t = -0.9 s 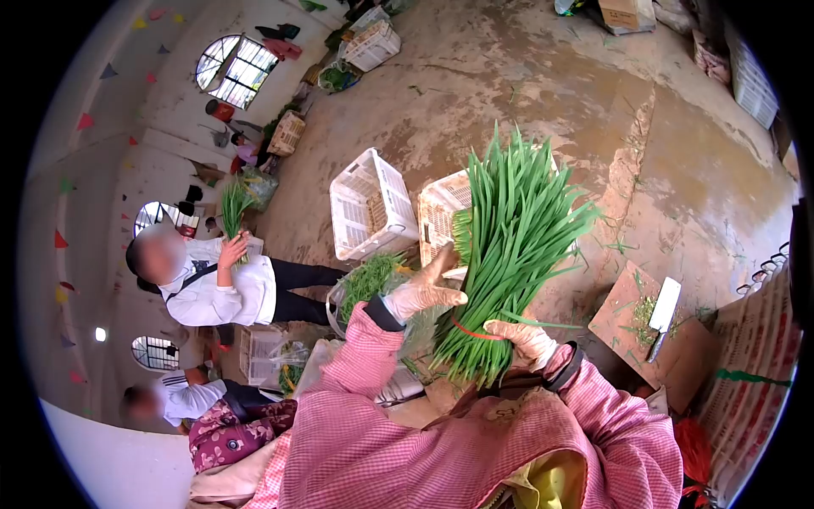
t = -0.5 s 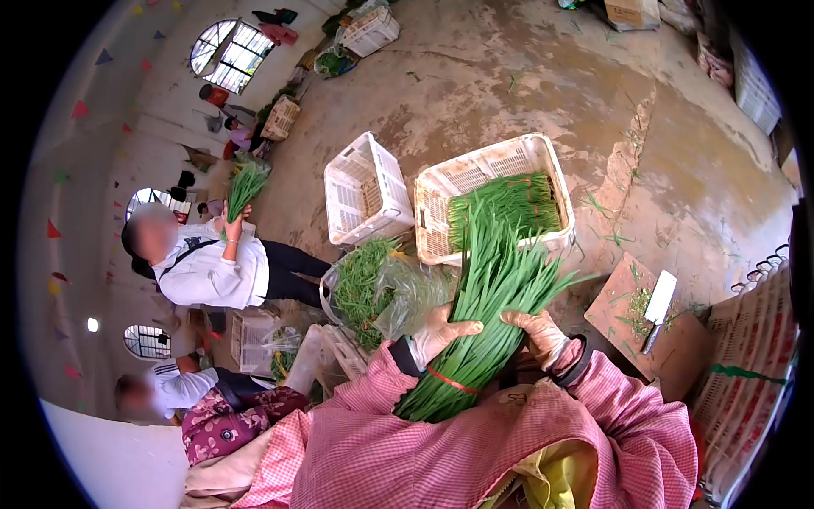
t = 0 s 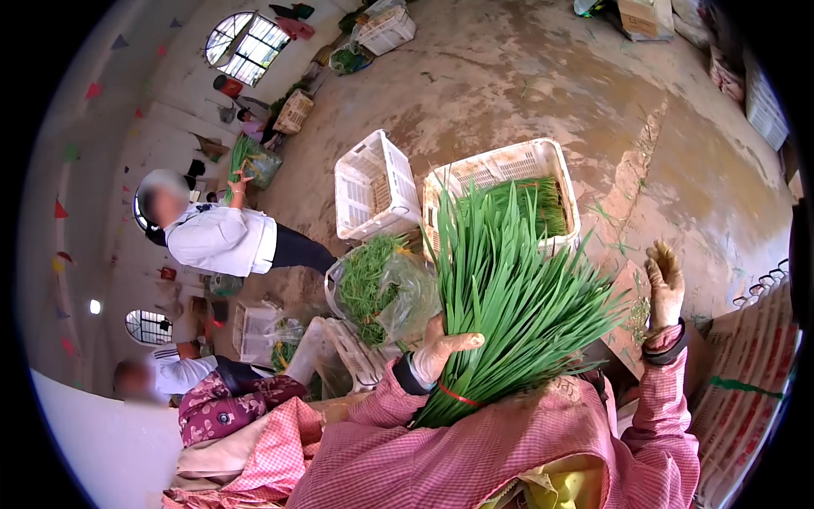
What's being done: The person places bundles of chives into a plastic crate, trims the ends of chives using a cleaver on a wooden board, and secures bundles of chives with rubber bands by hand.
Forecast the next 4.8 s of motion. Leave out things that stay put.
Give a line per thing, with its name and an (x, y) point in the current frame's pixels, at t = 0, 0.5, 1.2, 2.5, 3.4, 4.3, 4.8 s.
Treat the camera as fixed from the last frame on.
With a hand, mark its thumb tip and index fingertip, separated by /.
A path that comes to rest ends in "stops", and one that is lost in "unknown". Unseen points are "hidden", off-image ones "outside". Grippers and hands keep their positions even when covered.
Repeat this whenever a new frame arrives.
bundle of chives with red band: (499, 323) (497, 324) (507, 323) (522, 335) (505, 333) (516, 327) (510, 321)
left hand: (469, 333)/(476, 314) (462, 357)/(476, 322) (466, 361)/(480, 323) (481, 373)/(502, 330) (472, 342)/(489, 324) (497, 344)/(506, 318) (495, 341)/(501, 318)
right hand: (651, 261)/(658, 242) (567, 287)/(563, 269) (675, 288)/(682, 265) (602, 218)/(590, 201) (576, 341)/(586, 307) (634, 277)/(642, 264) (646, 238)/(649, 226)

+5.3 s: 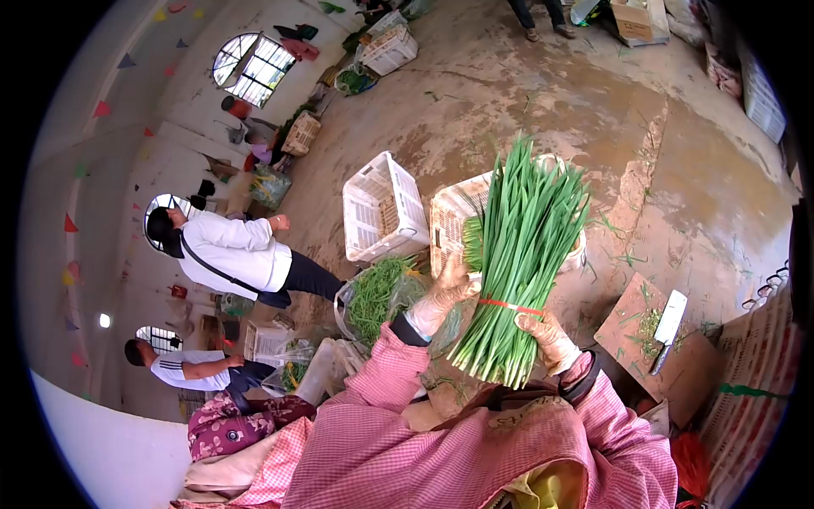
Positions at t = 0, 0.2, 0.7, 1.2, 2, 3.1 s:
bundle of chives with red band: (521, 261) (497, 282) (506, 336) (518, 335) (491, 312) (469, 248)
left hand: (477, 283)/(464, 249) (484, 280)/(503, 281) (480, 340)/(486, 325) (498, 342)/(503, 333) (481, 293)/(494, 296) (478, 247)/(476, 253)
right hand: (520, 320)/(509, 305) (489, 346)/(487, 319) (550, 342)/(550, 332) (591, 284)/(594, 253) (580, 337)/(565, 294) (448, 232)/(458, 232)

